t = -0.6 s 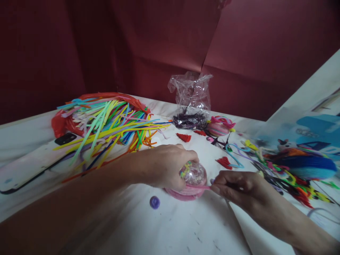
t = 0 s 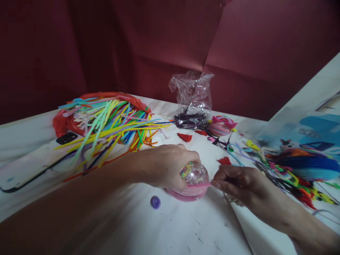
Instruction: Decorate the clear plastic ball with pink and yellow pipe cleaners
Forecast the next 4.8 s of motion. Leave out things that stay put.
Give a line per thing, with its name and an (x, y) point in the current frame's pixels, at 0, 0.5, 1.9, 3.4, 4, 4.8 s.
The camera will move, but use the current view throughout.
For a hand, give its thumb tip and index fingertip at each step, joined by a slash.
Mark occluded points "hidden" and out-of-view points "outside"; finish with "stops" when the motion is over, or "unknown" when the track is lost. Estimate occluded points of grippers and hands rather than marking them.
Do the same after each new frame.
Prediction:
pink pipe cleaner: (209, 184) (208, 183) (207, 186) (217, 182) stops
left hand: (192, 186)/(201, 170) (188, 185)/(202, 171) (195, 194)/(206, 172) (187, 151)/(186, 153) (188, 140)/(181, 146) (208, 199)/(197, 148)
right hand: (211, 180)/(219, 195) (211, 178)/(217, 192) (205, 180)/(212, 190) (204, 183)/(196, 160) stops

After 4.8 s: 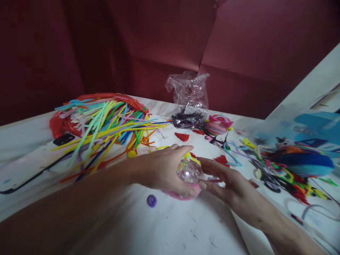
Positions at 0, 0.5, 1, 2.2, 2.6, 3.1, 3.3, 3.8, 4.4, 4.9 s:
left hand: (200, 195)/(191, 147) (200, 190)/(194, 142) (198, 191)/(195, 141) (199, 191)/(193, 141) (196, 190)/(186, 141) (197, 192)/(185, 142) (197, 192)/(184, 142) (198, 197)/(185, 142) (199, 195)/(185, 141) (199, 194)/(184, 140)

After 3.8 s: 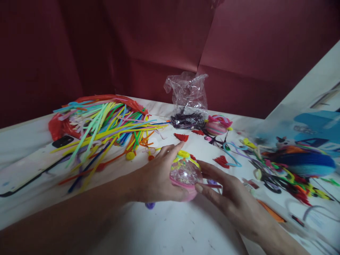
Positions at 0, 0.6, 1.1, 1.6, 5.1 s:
left hand: (195, 199)/(183, 143) (196, 197)/(182, 142) (196, 196)/(181, 141) (196, 193)/(181, 141) (183, 187)/(177, 144)

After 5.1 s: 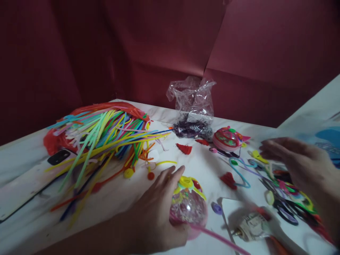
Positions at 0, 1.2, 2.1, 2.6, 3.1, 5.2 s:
clear plastic ball with pink and yellow trim: (188, 208) (199, 232) (203, 251) (202, 248) (200, 244) (200, 229)
pink pipe cleaner: (220, 239) hidden hidden hidden hidden outside
left hand: (186, 232)/(180, 168) (179, 210)/(186, 196) outside/(195, 202) outside/(202, 217) outside/(200, 212) outside/(182, 178)

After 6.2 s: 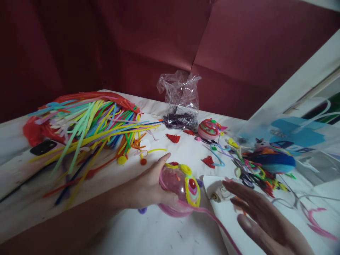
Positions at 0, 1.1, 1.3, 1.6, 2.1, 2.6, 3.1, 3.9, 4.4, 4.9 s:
clear plastic ball with pink and yellow trim: (180, 189) (183, 187) (184, 187) (184, 187) (184, 187) (183, 187) (185, 186) stops
pink pipe cleaner: (219, 224) (204, 225) (202, 227) (200, 228) (200, 228) (197, 225) (195, 224) (196, 224) (208, 227) (207, 225)
left hand: (182, 203)/(167, 154) (191, 204)/(174, 160) (194, 207)/(179, 164) (194, 208)/(178, 165) (190, 211)/(173, 161) (188, 208)/(172, 160) (188, 207)/(175, 162) (191, 204)/(178, 163) (197, 205)/(188, 170) (197, 207)/(186, 169)
right hand: (238, 214)/(230, 186) (189, 190)/(186, 170) (188, 192)/(187, 171) (201, 192)/(196, 173) (199, 209)/(184, 203) (196, 207)/(183, 197) (199, 198)/(203, 171) (203, 208)/(189, 194) (197, 214)/(190, 195) (206, 211)/(197, 184)

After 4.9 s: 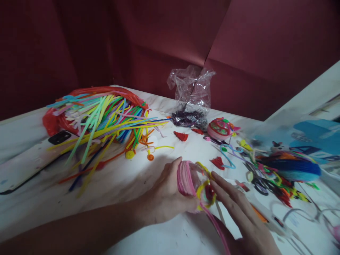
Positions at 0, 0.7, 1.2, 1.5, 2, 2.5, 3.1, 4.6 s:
clear plastic ball with pink and yellow trim: (195, 184) (196, 184) (197, 188) (198, 188) (199, 191) (200, 190) (200, 191) (204, 196)
pink pipe cleaner: (217, 227) (242, 226) (219, 208) (209, 184) (225, 204) (218, 196) (230, 197) (236, 185)
left hand: (206, 208)/(195, 168) (205, 207)/(197, 170) (210, 208)/(197, 177) (205, 210)/(196, 173) (211, 205)/(197, 174) (205, 208)/(199, 179) (205, 211)/(201, 176) (195, 215)/(204, 178)
right hand: (215, 212)/(208, 184) (214, 204)/(209, 201) (206, 190)/(203, 201) (205, 185)/(209, 197) (203, 186)/(204, 197) (208, 186)/(207, 196) (212, 189)/(211, 199) (215, 189)/(219, 195)

